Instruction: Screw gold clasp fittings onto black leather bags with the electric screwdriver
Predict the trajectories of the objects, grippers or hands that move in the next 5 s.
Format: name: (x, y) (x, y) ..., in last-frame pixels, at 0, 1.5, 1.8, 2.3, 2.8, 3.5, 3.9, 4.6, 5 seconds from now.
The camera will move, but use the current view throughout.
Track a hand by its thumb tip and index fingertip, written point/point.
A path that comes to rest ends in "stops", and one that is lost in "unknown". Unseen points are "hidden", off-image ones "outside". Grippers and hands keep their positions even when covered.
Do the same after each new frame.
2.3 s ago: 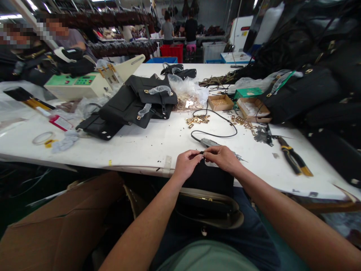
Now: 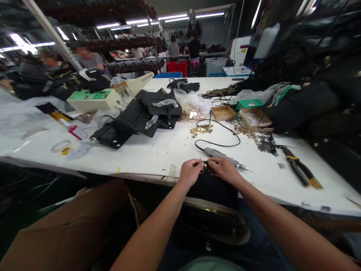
gold clasp fitting: (205, 165) (208, 169) (208, 168) (208, 169) (208, 165) (205, 165) (207, 172) stops
left hand: (203, 164)/(204, 164) (205, 175)/(208, 168) (205, 174)/(207, 168) (205, 173)/(207, 167) (208, 168)/(209, 167) (205, 169)/(205, 163) (206, 179)/(205, 180) (207, 177)/(207, 179) (206, 180)/(209, 178)
right hand: (209, 163)/(205, 168) (211, 174)/(206, 167) (210, 174)/(205, 167) (210, 169)/(205, 166) (208, 166)/(206, 166) (207, 166)/(205, 168) (209, 169)/(205, 171) (209, 170)/(207, 170) (210, 173)/(207, 170)

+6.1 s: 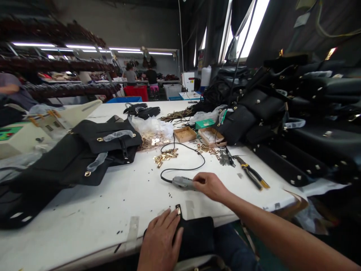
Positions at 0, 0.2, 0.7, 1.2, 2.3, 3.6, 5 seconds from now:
black leather handbag: (195, 241) (195, 236) (194, 232) (194, 233) (195, 240) (194, 252) (191, 249)
gold clasp backing plate: hidden hidden hidden hidden (202, 150) (179, 209) (179, 208)
right hand: (195, 183)/(193, 184) (206, 159)/(204, 158) (202, 153)/(201, 154) (202, 154)/(201, 154) (203, 153)/(203, 151) (180, 207)/(179, 210) (183, 205)/(181, 207)

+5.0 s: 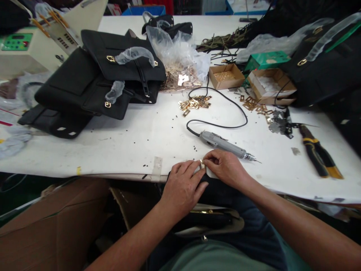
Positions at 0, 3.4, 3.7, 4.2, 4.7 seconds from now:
black leather handbag: (212, 203) hidden (217, 195) stops
gray electric screwdriver: (225, 145) (225, 145) (225, 145) (225, 145) (270, 112)
right hand: (207, 161)/(204, 162) (248, 102)/(244, 104) (261, 134)/(257, 137) (246, 132)/(245, 130) (270, 119)/(257, 124)

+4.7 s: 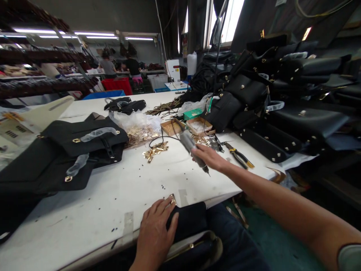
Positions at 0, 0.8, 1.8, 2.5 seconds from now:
black leather handbag: (189, 226) (189, 228) (184, 242) (184, 240)
gray electric screwdriver: (192, 147) (220, 142) (181, 168) (181, 169)
right hand: (192, 151)/(192, 155) (210, 143)/(213, 150) (170, 168)/(175, 172) (169, 168)/(175, 173)

